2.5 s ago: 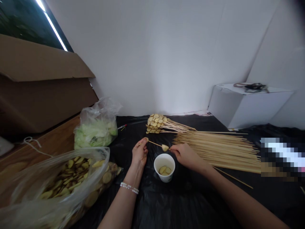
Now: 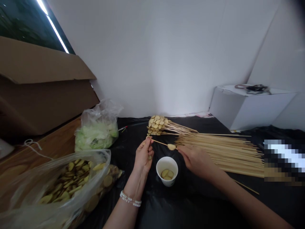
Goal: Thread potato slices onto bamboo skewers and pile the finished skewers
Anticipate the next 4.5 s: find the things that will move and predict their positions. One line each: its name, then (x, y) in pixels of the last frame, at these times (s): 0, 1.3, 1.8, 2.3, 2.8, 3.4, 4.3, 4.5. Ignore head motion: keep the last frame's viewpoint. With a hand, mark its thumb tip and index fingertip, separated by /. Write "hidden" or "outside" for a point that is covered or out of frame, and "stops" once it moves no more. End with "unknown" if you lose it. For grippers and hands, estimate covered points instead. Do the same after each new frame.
small rounded potato slice: (149, 137) (152, 138) (154, 138) (154, 139) (155, 140) (158, 142) (162, 142) (164, 143)
left hand: (151, 138)/(152, 138) (153, 138)/(156, 140) (155, 139)/(157, 140) (157, 140)/(158, 141) (155, 139)/(157, 140) (160, 142)/(161, 143) (163, 143)/(163, 146) (149, 137)/(155, 141)
right hand: (181, 152)/(177, 153) (182, 154)/(178, 157) (183, 155)/(178, 156) (181, 155)/(179, 160) (181, 154)/(178, 156) (178, 155)/(174, 155) stops

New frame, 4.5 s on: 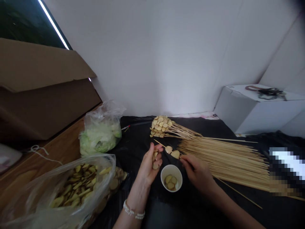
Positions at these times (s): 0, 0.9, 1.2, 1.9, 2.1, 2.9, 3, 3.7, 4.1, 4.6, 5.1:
bamboo skewer with potato on it: (178, 156) (177, 157) (176, 159) (177, 160) (178, 156) (179, 158) (178, 160) (180, 155) (180, 154) (187, 155) (176, 178)
small rounded potato slice: (169, 149) (169, 151) (167, 156) (167, 157) (169, 153) (169, 156) (168, 159) (171, 151) (171, 151) (180, 150) (166, 181)
handful of potato slices: (155, 160) (154, 155) (151, 153) (154, 155) (154, 155) (153, 154) (153, 154) (156, 154) (158, 154) (160, 154) (163, 159)
left hand: (154, 144)/(160, 147) (149, 149)/(153, 141) (146, 147)/(149, 138) (150, 147)/(153, 143) (150, 148)/(154, 143) (148, 147)/(153, 142) (148, 147)/(153, 142) (155, 149)/(158, 142) (156, 148)/(159, 144) (151, 145)/(161, 141) (152, 144)/(169, 142)
right hand: (183, 161)/(178, 160) (183, 161)/(178, 161) (183, 162)/(178, 161) (182, 163)/(180, 161) (185, 160)/(182, 159) (185, 161)/(182, 159) (184, 162)/(181, 161) (186, 158)/(183, 157) (187, 158)/(183, 156) (187, 157)/(181, 154) (180, 174)/(166, 165)

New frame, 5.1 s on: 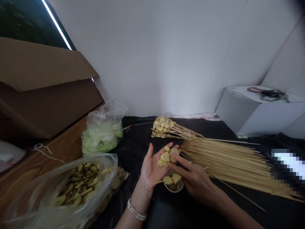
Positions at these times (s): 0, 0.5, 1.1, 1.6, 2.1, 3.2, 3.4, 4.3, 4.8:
bamboo skewer with potato on it: (178, 178) (179, 178) (184, 173) (189, 167) (187, 158) (181, 159) stops
small rounded potato slice: (168, 181) (169, 180) (176, 170) (183, 164) (180, 151) (172, 154) stops
triangular potato slice: (165, 156) (166, 155) (167, 152) (168, 155) (161, 149) (155, 146) stops
left hand: (154, 144)/(171, 142) (158, 145)/(173, 144) (159, 146)/(171, 144) (161, 148)/(163, 148) (160, 147)/(159, 151) (154, 146)/(154, 146) (155, 146)/(154, 146) (158, 146)/(156, 147) (158, 147)/(156, 148)
right hand: (182, 174)/(169, 165) (183, 175)/(168, 164) (184, 171)/(172, 157) (186, 168)/(175, 158) (185, 160)/(180, 150) (185, 161)/(179, 160) (185, 161)/(179, 161) (184, 162)/(181, 162) (185, 161)/(184, 165)

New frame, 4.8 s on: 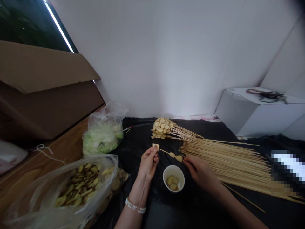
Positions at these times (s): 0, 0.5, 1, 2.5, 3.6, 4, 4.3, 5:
triangular potato slice: (156, 147) (157, 148) (157, 148) (164, 150) stops
left hand: (158, 148)/(157, 149) (159, 148)/(158, 149) (160, 149)/(160, 150) (168, 153)/(167, 152) (158, 155)/(158, 142) (157, 158)/(157, 142) (159, 154)/(158, 143) (157, 150)/(156, 145)

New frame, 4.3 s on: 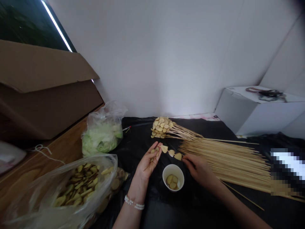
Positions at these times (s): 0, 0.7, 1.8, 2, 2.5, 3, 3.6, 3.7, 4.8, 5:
left hand: (158, 153)/(157, 142) (157, 150)/(155, 145) (156, 148)/(153, 145) (156, 147)/(153, 145) (158, 148)/(155, 146) (157, 147)/(157, 147) (157, 147)/(156, 148) (157, 147)/(156, 148) (160, 149)/(158, 150) (160, 149)/(159, 151)

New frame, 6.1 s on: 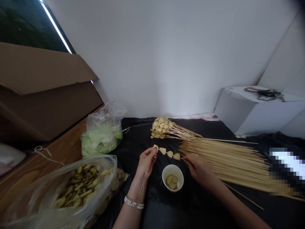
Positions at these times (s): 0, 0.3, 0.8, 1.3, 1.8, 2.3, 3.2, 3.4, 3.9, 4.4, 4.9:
bamboo skewer with potato on it: (179, 157) (179, 158) (178, 160) (177, 160) (180, 155) (194, 142) (174, 128) (174, 129) hidden hidden hidden
small rounded potato slice: (170, 154) (170, 155) (169, 156) (169, 155) (171, 150) (186, 137) hidden hidden hidden hidden hidden
triangular potato slice: (163, 151) (163, 152) (162, 153) (163, 151) (164, 146) (181, 131) hidden hidden hidden hidden hidden
small pale potato slice: (156, 148) (156, 148) (157, 147) (158, 148) (159, 143) (177, 128) hidden hidden hidden hidden hidden
left hand: (158, 149)/(157, 149) (159, 149)/(157, 150) (159, 149)/(158, 150) (160, 150)/(159, 151) (159, 148)/(158, 148) (165, 153)/(165, 152) (164, 152)/(164, 152) (163, 152)/(163, 152) (157, 158)/(156, 144) (159, 156)/(158, 144) (159, 151)/(161, 146)
right hand: (186, 160)/(183, 163) (185, 161)/(183, 164) (184, 162)/(182, 166) (183, 163)/(181, 167) (185, 160)/(182, 161) (197, 148)/(196, 149) (174, 126)/(171, 126) (173, 126)/(171, 127) (186, 145)/(185, 147) (189, 154)/(190, 159) (200, 149)/(199, 150)

